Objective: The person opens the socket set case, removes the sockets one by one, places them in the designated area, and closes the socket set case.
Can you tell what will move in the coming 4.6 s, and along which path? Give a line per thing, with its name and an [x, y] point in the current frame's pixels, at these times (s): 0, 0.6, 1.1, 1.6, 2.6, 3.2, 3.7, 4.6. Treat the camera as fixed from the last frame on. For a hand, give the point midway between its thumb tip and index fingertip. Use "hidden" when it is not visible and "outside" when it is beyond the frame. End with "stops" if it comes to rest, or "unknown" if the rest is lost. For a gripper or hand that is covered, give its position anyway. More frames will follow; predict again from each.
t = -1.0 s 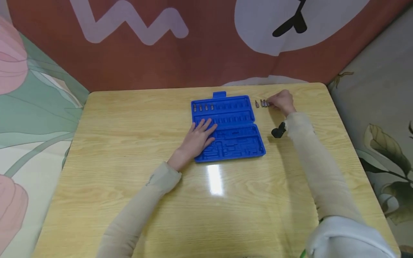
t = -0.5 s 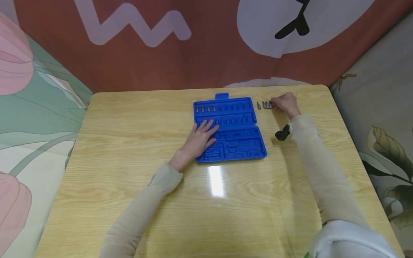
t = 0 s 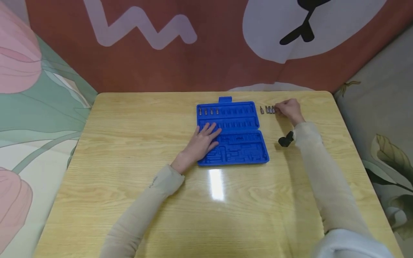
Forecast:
small silver bit socket: [217, 112] [217, 112] [217, 112] [218, 112] [220, 110] [232, 107] [262, 105] [277, 110]
right hand: [277, 107] [265, 100] [223, 106] [221, 109] [221, 105] [233, 102] [264, 99] [278, 107]

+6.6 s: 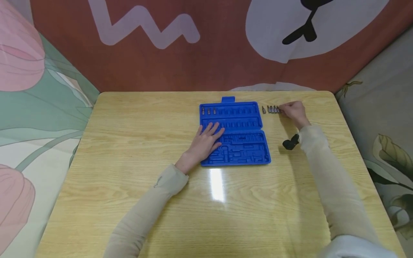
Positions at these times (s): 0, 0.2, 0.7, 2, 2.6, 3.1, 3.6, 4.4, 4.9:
small silver bit socket: [214, 112] [214, 112] [214, 112] [214, 112] [214, 112] [214, 111] [216, 109] [220, 112] [243, 109]
right hand: [282, 107] [282, 107] [276, 102] [219, 107] [216, 107] [216, 106] [218, 104] [220, 107] [244, 102]

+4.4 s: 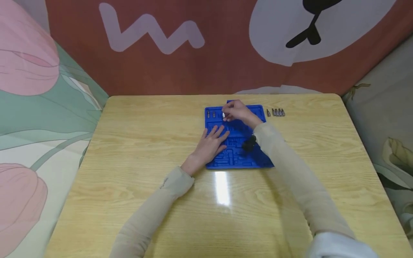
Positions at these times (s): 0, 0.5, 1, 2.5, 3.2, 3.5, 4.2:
small silver bit socket: [224, 115] [248, 111] [283, 108] [286, 111] stops
right hand: [224, 109] [248, 105] [284, 102] [289, 109] [291, 108] [288, 106] [233, 104]

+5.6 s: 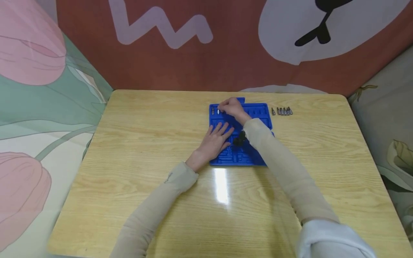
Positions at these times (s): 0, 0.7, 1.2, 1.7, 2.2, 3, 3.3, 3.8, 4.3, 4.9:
small silver bit socket: [219, 111] [221, 108] [234, 111] [278, 106] [295, 111] stops
right hand: [220, 106] [223, 103] [236, 104] [279, 99] [298, 109] [296, 107] [297, 107] [298, 107] [292, 99] [228, 106]

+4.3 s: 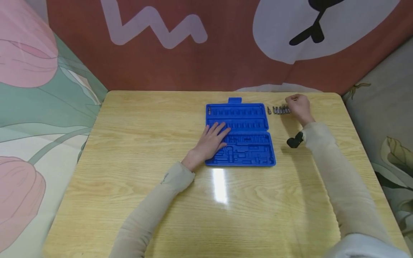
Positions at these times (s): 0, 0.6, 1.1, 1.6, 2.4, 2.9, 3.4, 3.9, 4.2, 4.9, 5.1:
small silver bit socket: [209, 112] [209, 112] [209, 112] [209, 112] [209, 111] [209, 112] [214, 109] [237, 104] [262, 104] [295, 109] [294, 109]
right hand: [288, 98] [223, 105] [215, 107] [214, 107] [212, 110] [210, 107] [215, 103] [239, 99] [264, 99] [295, 104] [294, 105]

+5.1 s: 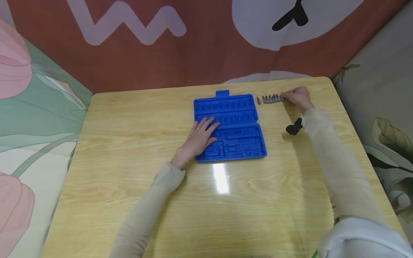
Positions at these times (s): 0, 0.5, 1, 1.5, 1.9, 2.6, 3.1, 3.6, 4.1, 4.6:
right hand: [283, 94] [283, 94] [287, 94] [289, 96] [291, 98] [260, 109] [255, 110] [257, 105] [260, 97] [262, 119]

